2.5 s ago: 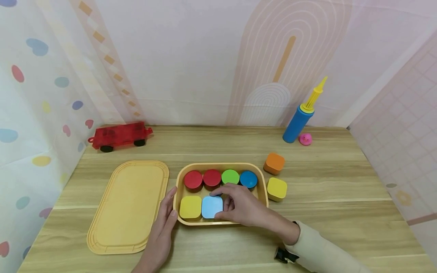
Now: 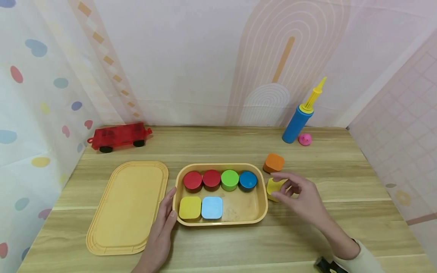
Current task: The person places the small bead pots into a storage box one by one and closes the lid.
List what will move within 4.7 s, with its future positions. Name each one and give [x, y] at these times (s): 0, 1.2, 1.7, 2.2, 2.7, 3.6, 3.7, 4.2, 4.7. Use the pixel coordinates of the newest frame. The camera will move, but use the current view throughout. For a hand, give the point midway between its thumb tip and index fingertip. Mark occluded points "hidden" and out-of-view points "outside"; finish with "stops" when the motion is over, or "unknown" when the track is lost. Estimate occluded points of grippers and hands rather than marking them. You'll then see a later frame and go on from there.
yellow square bead pot: [274, 189] [276, 189] [276, 190] [278, 189] [284, 184] [270, 189] [267, 191] [248, 197] [236, 203]
right hand: [261, 184] [265, 186] [264, 189] [266, 188] [273, 183] [259, 188] [255, 190] [237, 197] [226, 203]

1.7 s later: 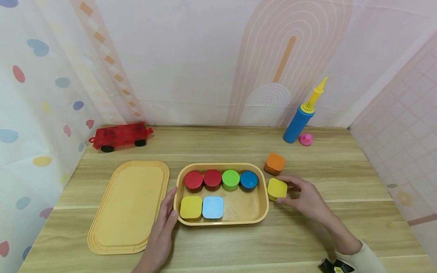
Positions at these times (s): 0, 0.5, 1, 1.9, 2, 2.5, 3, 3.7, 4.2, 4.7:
yellow square bead pot: [277, 190] [279, 189] [285, 184] [271, 189] [268, 191] [249, 197] [237, 203] [233, 206] stops
right hand: [265, 188] [267, 188] [274, 183] [259, 188] [256, 190] [238, 196] [227, 203] [221, 206] stops

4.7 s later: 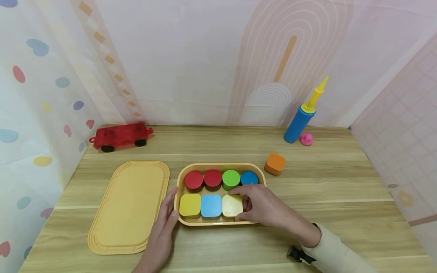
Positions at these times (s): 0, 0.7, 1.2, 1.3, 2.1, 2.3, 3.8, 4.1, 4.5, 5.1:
right hand: [221, 205] [228, 199] [233, 191] [235, 189] [254, 175] [260, 170] [265, 160] stops

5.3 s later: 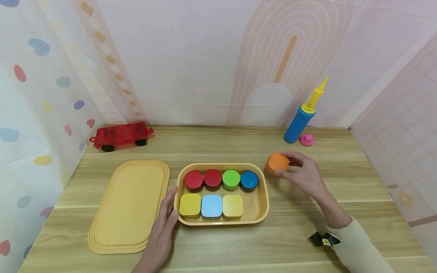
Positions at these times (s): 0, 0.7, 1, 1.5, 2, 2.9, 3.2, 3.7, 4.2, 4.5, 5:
orange square bead pot: [277, 164] [268, 173] [261, 182] [257, 191] [256, 199] [253, 202] stops
right hand: [268, 162] [258, 172] [252, 181] [247, 192] [244, 198] [240, 201] [241, 199] [243, 194] [253, 183] [254, 186] [255, 186]

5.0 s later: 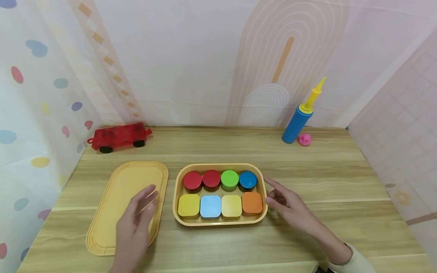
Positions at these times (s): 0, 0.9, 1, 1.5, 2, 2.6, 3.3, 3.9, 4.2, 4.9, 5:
yellow storage box lid: [128, 206] [128, 206] [128, 206] [128, 206] [130, 207] [128, 208] [126, 201] [133, 187] [162, 195] [214, 212] [216, 212]
left hand: [145, 192] [93, 186] [91, 189] [89, 198] [91, 204] [88, 203] [87, 195] [90, 175] [125, 172] [185, 176] [187, 177]
right hand: [253, 187] [253, 187] [253, 187] [253, 187] [253, 187] [253, 188] [253, 188] [259, 179] [263, 173] [246, 169] [246, 171]

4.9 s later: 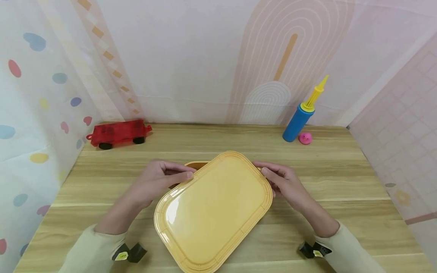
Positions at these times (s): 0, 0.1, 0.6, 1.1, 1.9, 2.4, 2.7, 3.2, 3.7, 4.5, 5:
yellow storage box lid: [214, 210] [217, 211] [223, 206] [235, 175] [235, 170] [234, 168] [234, 165] [229, 155] [228, 163] [221, 181] [221, 189]
left hand: [185, 174] [187, 174] [183, 169] [165, 166] [173, 169] [173, 170] [170, 170] [162, 166] [157, 167] [159, 195] [161, 202]
right hand: [246, 168] [246, 169] [252, 170] [267, 164] [267, 164] [270, 166] [271, 166] [273, 161] [277, 160] [259, 177] [257, 184]

